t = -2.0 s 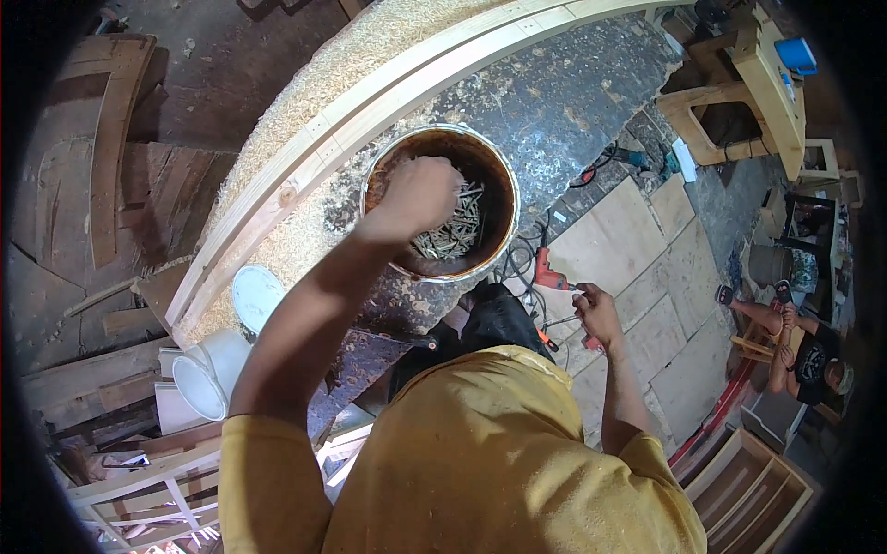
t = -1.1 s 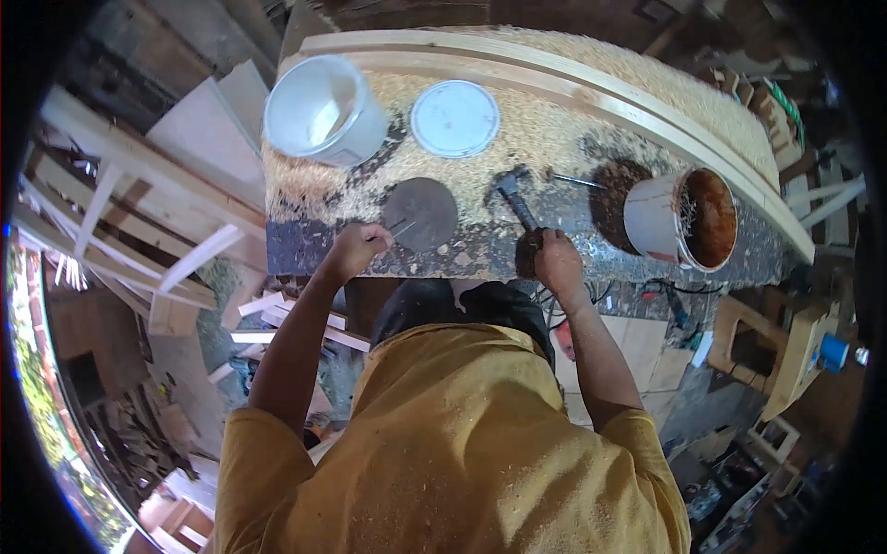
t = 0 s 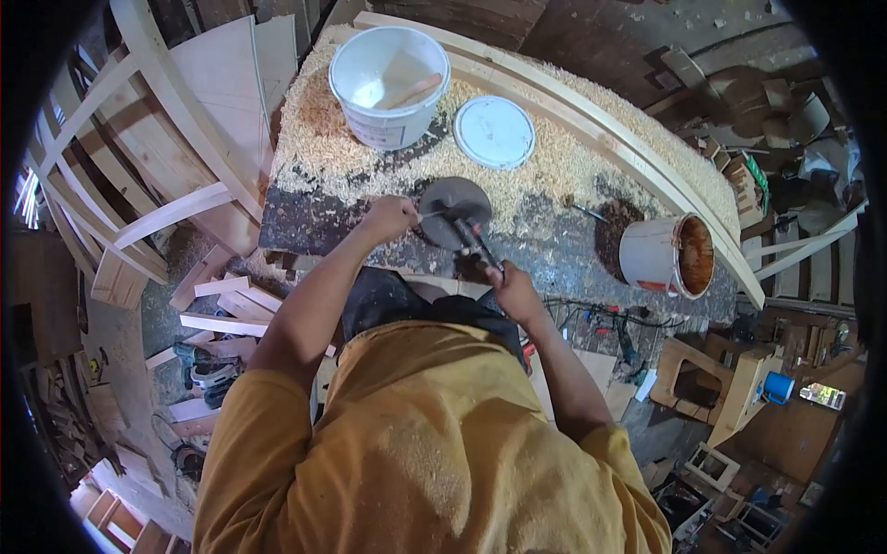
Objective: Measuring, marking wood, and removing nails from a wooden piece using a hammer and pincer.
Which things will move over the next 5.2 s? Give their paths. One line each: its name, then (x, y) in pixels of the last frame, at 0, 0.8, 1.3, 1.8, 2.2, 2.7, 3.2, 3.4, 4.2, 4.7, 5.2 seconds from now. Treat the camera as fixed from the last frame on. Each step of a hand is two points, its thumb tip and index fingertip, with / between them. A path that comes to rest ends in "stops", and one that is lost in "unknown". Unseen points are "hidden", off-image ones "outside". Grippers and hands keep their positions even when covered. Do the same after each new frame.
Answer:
black claw hammer: (475, 241) (533, 255) (556, 261) (570, 324) (569, 319) (567, 322) (555, 288) (536, 269) (486, 236) (519, 249) (472, 238)
steel nail: hidden hidden hidden hidden hidden (684, 217) (417, 205) (419, 220) (417, 226) (437, 219) (421, 219)
left hand: (419, 216)/(408, 219) (417, 222)/(407, 226) (416, 164)/(409, 159) (675, 229)/(683, 222) (672, 245)/(672, 245) (686, 199)/(683, 194) (406, 197)/(407, 195) (396, 216)/(395, 214) (414, 222)/(410, 220) stops
right hand: (494, 264)/(506, 268) (512, 282)/(514, 276) (544, 298)/(539, 314) (563, 351)/(557, 357) (570, 346)/(564, 349) (564, 349)/(561, 354) (533, 324)/(537, 335) (520, 307)/(525, 320) (482, 281)/(491, 284) (497, 278)/(497, 273) (480, 269)/(493, 275)

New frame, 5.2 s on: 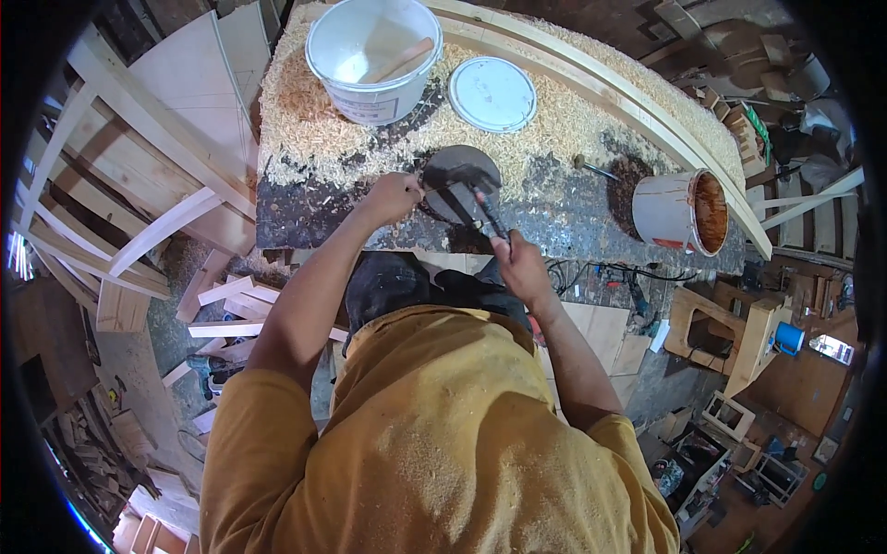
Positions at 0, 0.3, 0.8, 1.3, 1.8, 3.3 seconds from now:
black claw hammer: (484, 208) (471, 214) (483, 204) (495, 213) (492, 215) (558, 313)
left hand: (416, 190)/(409, 193) (418, 191)/(411, 199) (426, 192)/(415, 199) (430, 190)/(411, 196) (428, 191)/(410, 199) (607, 153)/(615, 138)
right hand: (496, 240)/(509, 245) (496, 239)/(511, 243) (497, 235)/(511, 247) (520, 244)/(527, 246) (502, 249)/(512, 251) (553, 336)/(549, 344)

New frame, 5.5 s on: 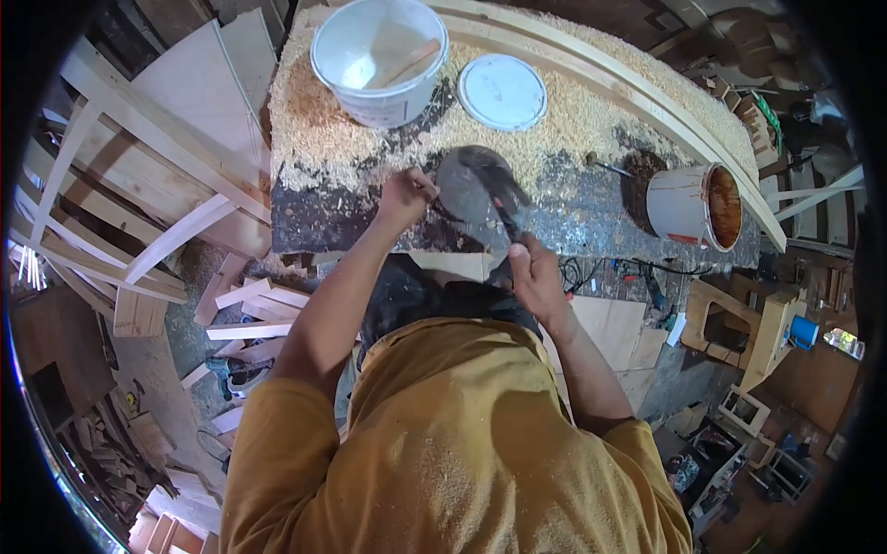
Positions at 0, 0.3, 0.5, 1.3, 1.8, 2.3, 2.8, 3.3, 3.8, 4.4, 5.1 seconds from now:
black claw hammer: (502, 208) (498, 201) (480, 221) (513, 204) (533, 170) (536, 183) (512, 215) (501, 216) (504, 212) (581, 227) (593, 320)
steel nail: (435, 193) (443, 190) (437, 188) (452, 192) (481, 212) (475, 210) (455, 188) (448, 193) hidden hidden hidden
left hand: (434, 188)/(426, 189) (438, 195)/(430, 194) (440, 193)/(433, 193) (436, 199)/(428, 195) (458, 218)/(454, 212) (477, 203)/(483, 211) (443, 200)/(431, 207) (443, 194)/(434, 205) (440, 190)/(431, 206) (446, 146)/(445, 156) (697, 216)/(696, 208)
right hand: (507, 244)/(513, 254) (511, 239)/(520, 249) (508, 252)/(518, 254) (519, 243)/(520, 254) (515, 220)/(515, 221) (520, 224)/(521, 236) (541, 247)/(544, 247) (525, 247)/(528, 250) (524, 238)/(525, 242) (573, 257)/(565, 273) (591, 342)/(584, 348)

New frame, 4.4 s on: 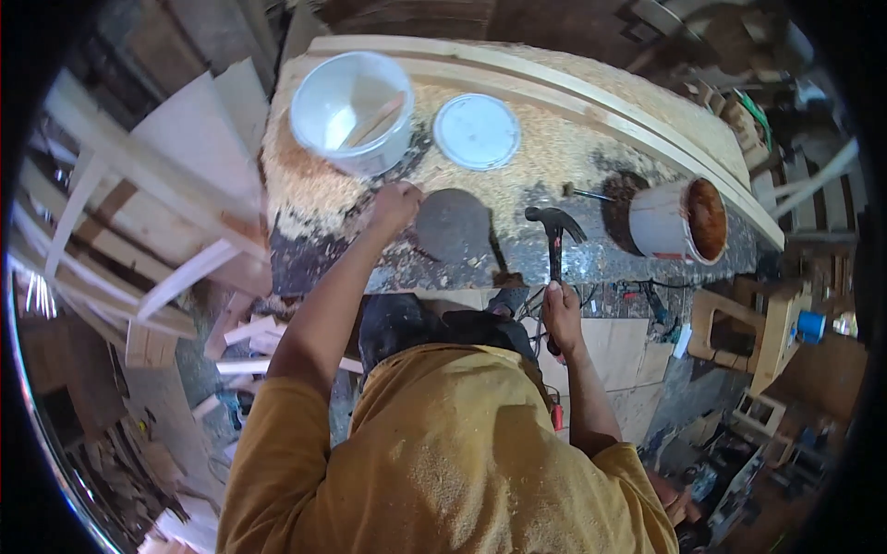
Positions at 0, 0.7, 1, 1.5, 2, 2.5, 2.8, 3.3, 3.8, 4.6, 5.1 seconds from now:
black claw hammer: (554, 253) (582, 340) (593, 342) (599, 338) (601, 340) (611, 330) (610, 330) (607, 333) (607, 333) (717, 296) (676, 311)
steel nail: hidden hidden hidden hidden hidden (688, 196) (687, 201) (692, 194) (665, 193) (425, 228) (425, 223)
left hand: (419, 190)/(419, 200) (675, 225)/(673, 216) (668, 211)/(664, 204) (667, 228)/(662, 215) (661, 203)/(655, 202) (684, 204)/(677, 206) (689, 201)/(682, 196) (694, 197)/(691, 199) (669, 193)/(662, 173) (407, 237)/(403, 239) (410, 235)/(406, 238)
right hand: (549, 284)/(543, 300) (580, 362)/(575, 368) (589, 364)/(584, 370) (595, 360)/(592, 364) (595, 360)/(591, 363) (603, 352)/(599, 358) (603, 351)/(598, 355) (599, 353)/(597, 363) (599, 357)/(599, 364) (626, 303)/(601, 286) (572, 286)/(544, 279)

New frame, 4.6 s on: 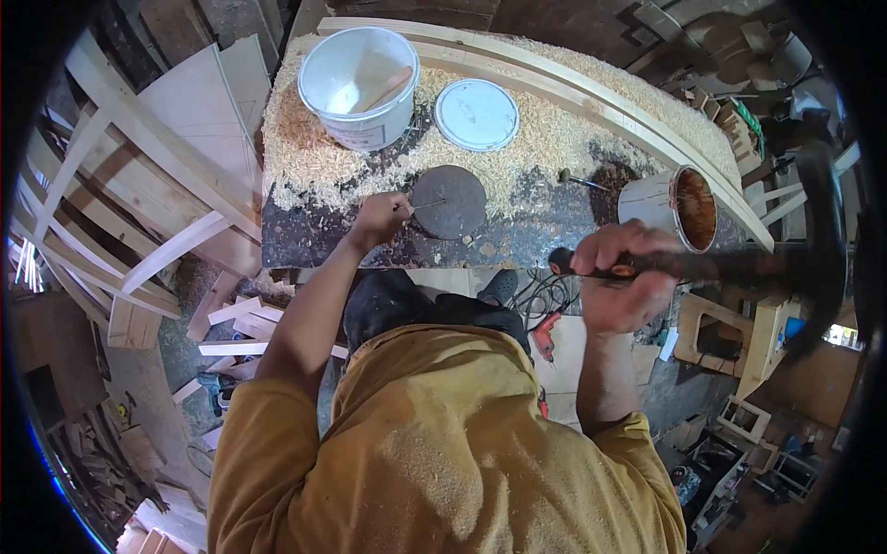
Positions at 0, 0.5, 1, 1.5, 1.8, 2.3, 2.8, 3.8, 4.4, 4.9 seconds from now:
black claw hammer: (728, 266) (686, 286) (501, 226) (480, 223) (586, 203) (568, 162) (577, 208) (585, 311) stops
left hand: (412, 211)/(408, 213) (416, 209)/(411, 213) (414, 209)/(409, 216) (422, 211)/(413, 214) (426, 189)/(420, 192) (418, 135)/(415, 139) (616, 148)/(623, 138) (664, 233)/(661, 228) (698, 202)/(693, 202) (703, 191)/(700, 192)
right hand: (640, 268)/(615, 253) (585, 254)/(555, 249) (517, 254)/(518, 258) (494, 256)/(507, 264) (568, 231)/(575, 235) (570, 199)/(572, 204) (582, 248)/(581, 241) (595, 343)/(590, 337) stops

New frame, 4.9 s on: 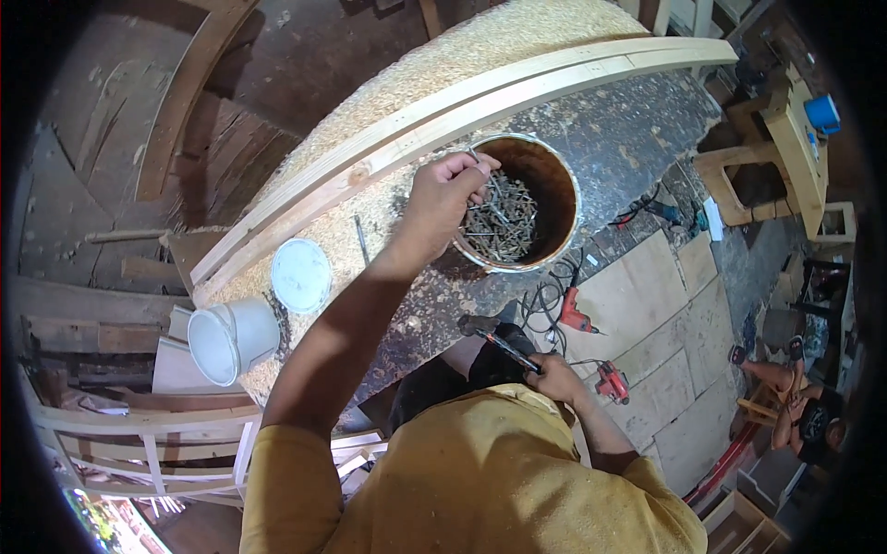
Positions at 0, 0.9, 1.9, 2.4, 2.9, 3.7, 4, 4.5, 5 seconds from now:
black claw hammer: (504, 346) (345, 353) (350, 364) (351, 356) (343, 377) (291, 454) (311, 329) (403, 340) (497, 354)
steel nail: (485, 169) (333, 352) (333, 354) (334, 353) (334, 352) (330, 352) (332, 343) hidden hidden
left hand: (486, 172)/(494, 167) (325, 367)/(328, 364) (330, 359)/(329, 357) (331, 361)/(332, 362) (329, 361)/(328, 367) (326, 366)/(329, 366) (329, 359)/(332, 361) (303, 334)/(308, 334) (426, 260)/(431, 238)
right hand: (530, 376)/(531, 371) (366, 385)/(384, 387) (368, 379)/(383, 373) (372, 375)/(388, 367) (356, 396)/(362, 385) (298, 415)/(313, 408) (344, 374)/(360, 371) (417, 372)/(435, 372) (503, 382)/(514, 382)

